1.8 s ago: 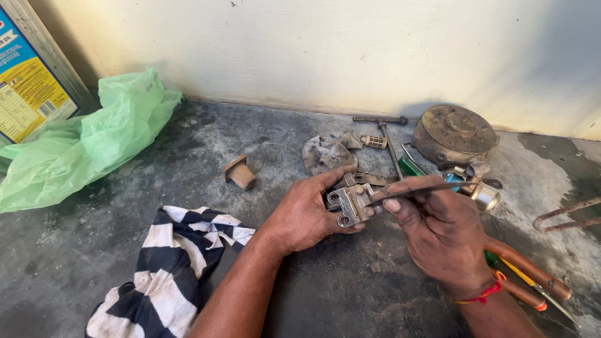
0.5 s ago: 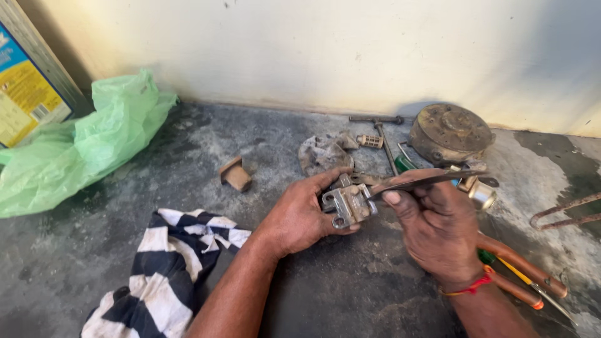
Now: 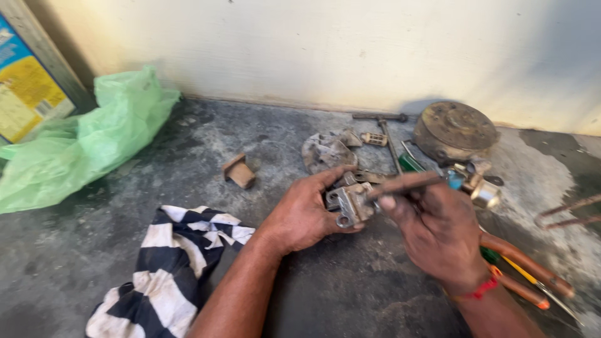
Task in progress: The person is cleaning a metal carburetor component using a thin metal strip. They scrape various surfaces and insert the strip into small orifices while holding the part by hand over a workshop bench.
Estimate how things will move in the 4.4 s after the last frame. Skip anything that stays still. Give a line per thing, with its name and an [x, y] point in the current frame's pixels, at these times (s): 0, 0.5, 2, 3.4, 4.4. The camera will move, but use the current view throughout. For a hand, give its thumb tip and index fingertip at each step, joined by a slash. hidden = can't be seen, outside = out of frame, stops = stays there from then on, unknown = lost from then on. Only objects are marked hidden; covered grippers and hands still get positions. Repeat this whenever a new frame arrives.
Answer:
thin metal strip (hacksaw blade): [408, 187] [403, 183] [400, 196] [408, 194] [429, 191]
left hand: [361, 232]/[348, 170] [361, 230]/[348, 169] [364, 228]/[352, 169] [362, 229]/[348, 171] [355, 221]/[346, 166]
right hand: [383, 195]/[390, 197] [377, 194]/[378, 190] [369, 198]/[370, 187] [378, 200]/[375, 194] [423, 204]/[422, 183]

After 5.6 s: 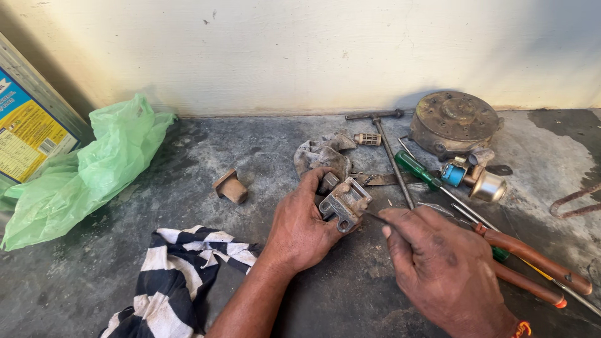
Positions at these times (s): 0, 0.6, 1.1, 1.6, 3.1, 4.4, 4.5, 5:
thin metal strip (hacksaw blade): [377, 217] [369, 219] [370, 222] hidden hidden hidden [359, 215] [413, 214]
left hand: [361, 214]/[331, 172] [364, 214]/[331, 175] [363, 217]/[331, 173] [352, 228]/[337, 172] [339, 234]/[336, 178] [343, 223]/[334, 168] [353, 220]/[332, 170] [361, 230]/[338, 172]
right hand: [383, 232]/[385, 209] [377, 230]/[383, 203] [373, 231]/[385, 228] [369, 227]/[380, 247] [373, 222]/[388, 247] [365, 221]/[388, 235] [366, 223]/[386, 231] [399, 220]/[400, 204]

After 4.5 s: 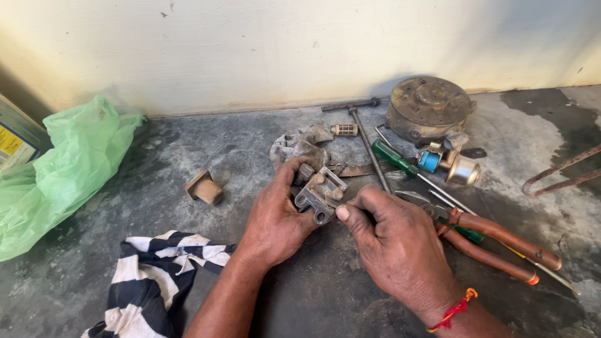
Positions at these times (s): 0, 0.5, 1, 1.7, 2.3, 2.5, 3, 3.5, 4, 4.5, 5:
thin metal strip (hacksaw blade): [336, 205] [390, 201] [366, 204] [379, 222] [362, 200] [371, 202] [353, 198] [343, 197] [386, 207] [353, 211] [345, 214]
left hand: [332, 211]/[310, 161] [340, 220]/[317, 163] [343, 217]/[317, 158] [340, 215]/[317, 159] [340, 218]/[316, 158] [337, 218]/[316, 158] [339, 217]/[317, 160] [342, 218]/[318, 159] [338, 214]/[319, 159] [335, 214]/[318, 157] [326, 217]/[319, 159]
right hand: [343, 212]/[364, 219] [376, 208]/[376, 191] [363, 201]/[361, 193] [363, 217]/[364, 211] [362, 205]/[363, 194] [362, 203]/[361, 193] [355, 205]/[357, 190] [355, 210]/[354, 193] [362, 223]/[376, 197] [357, 227]/[358, 211] [349, 220]/[355, 215]

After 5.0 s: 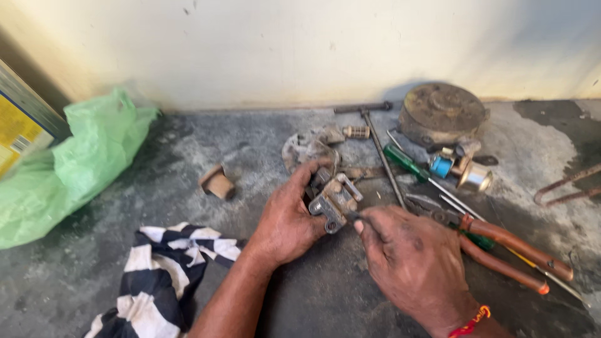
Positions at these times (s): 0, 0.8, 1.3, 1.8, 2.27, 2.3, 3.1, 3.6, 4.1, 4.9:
thin metal strip (hacksaw blade): [355, 217] [358, 211] [351, 219] [351, 216] [361, 222] [366, 211] [344, 211] [349, 212] stops
left hand: [335, 220]/[329, 162] [344, 214]/[330, 163] [343, 217]/[331, 158] [328, 221]/[328, 162] [336, 222]/[327, 163] [337, 222]/[327, 163] [333, 229]/[335, 167] [337, 234]/[334, 174] [339, 232]/[333, 174] [340, 228]/[332, 166]
right hand: [359, 224]/[365, 218] [365, 225]/[370, 216] [356, 232]/[359, 215] [350, 224]/[366, 241] [366, 222]/[365, 233] [373, 221]/[366, 231] [359, 224]/[357, 197] [363, 229]/[357, 204] [359, 221]/[353, 196] [363, 223]/[357, 200]

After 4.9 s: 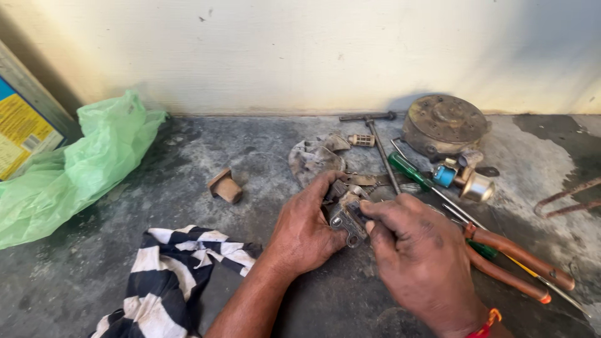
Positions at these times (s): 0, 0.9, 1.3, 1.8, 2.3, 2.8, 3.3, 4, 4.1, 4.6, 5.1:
metal carburetor component: [348, 213] [342, 199] [358, 201] [394, 207] [367, 207] [351, 211] [322, 193] [335, 187] [339, 191] [337, 191] [338, 200]
thin metal strip (hacksaw blade): [362, 213] [387, 214] [398, 214] [410, 206] [391, 218] [402, 226] [415, 209] [404, 208] [397, 203] [424, 202] [459, 146]
left hand: [348, 233]/[342, 172] [348, 216]/[317, 167] [371, 222]/[335, 164] [359, 246]/[381, 165] [351, 236]/[346, 167] [365, 242]/[339, 177] [342, 218]/[320, 178] [362, 204]/[331, 176] [366, 208]/[328, 174] [364, 211]/[331, 173] [359, 227]/[325, 184]
right hand: [373, 228]/[368, 205] [398, 200]/[395, 212] [352, 221]/[363, 203] [371, 235]/[381, 200] [366, 237]/[379, 201] [375, 232]/[380, 185] [388, 208]/[398, 187] [392, 211]/[396, 175] [395, 214]/[407, 174] [414, 198]/[403, 188] [424, 182]/[417, 188]

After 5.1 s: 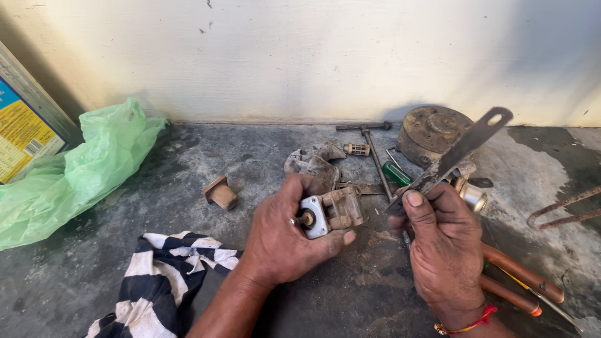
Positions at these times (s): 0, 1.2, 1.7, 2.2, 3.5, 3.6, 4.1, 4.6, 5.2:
metal carburetor component: [330, 211] [340, 218] [341, 217] [343, 218] [344, 219] [338, 219] [335, 214] [331, 214] [328, 212]
thin metal strip (hacksaw blade): [449, 160] [412, 148] [401, 160] [412, 152] [440, 160] [434, 162] [436, 172] [430, 168] [428, 171]
left hand: [349, 238]/[318, 195] [353, 245]/[342, 200] [358, 242]/[345, 201] [364, 249]/[349, 204] [359, 252]/[346, 205] [359, 242]/[350, 203] [352, 248]/[339, 200] [350, 246]/[337, 199] [346, 244]/[333, 196]
right hand: [415, 195]/[408, 201] [379, 192]/[390, 203] [374, 205]/[383, 214] [381, 193]/[394, 206] [391, 202]/[403, 205] [387, 201]/[385, 192] [388, 206]/[385, 202] [379, 205]/[377, 203] [378, 205]/[373, 200]

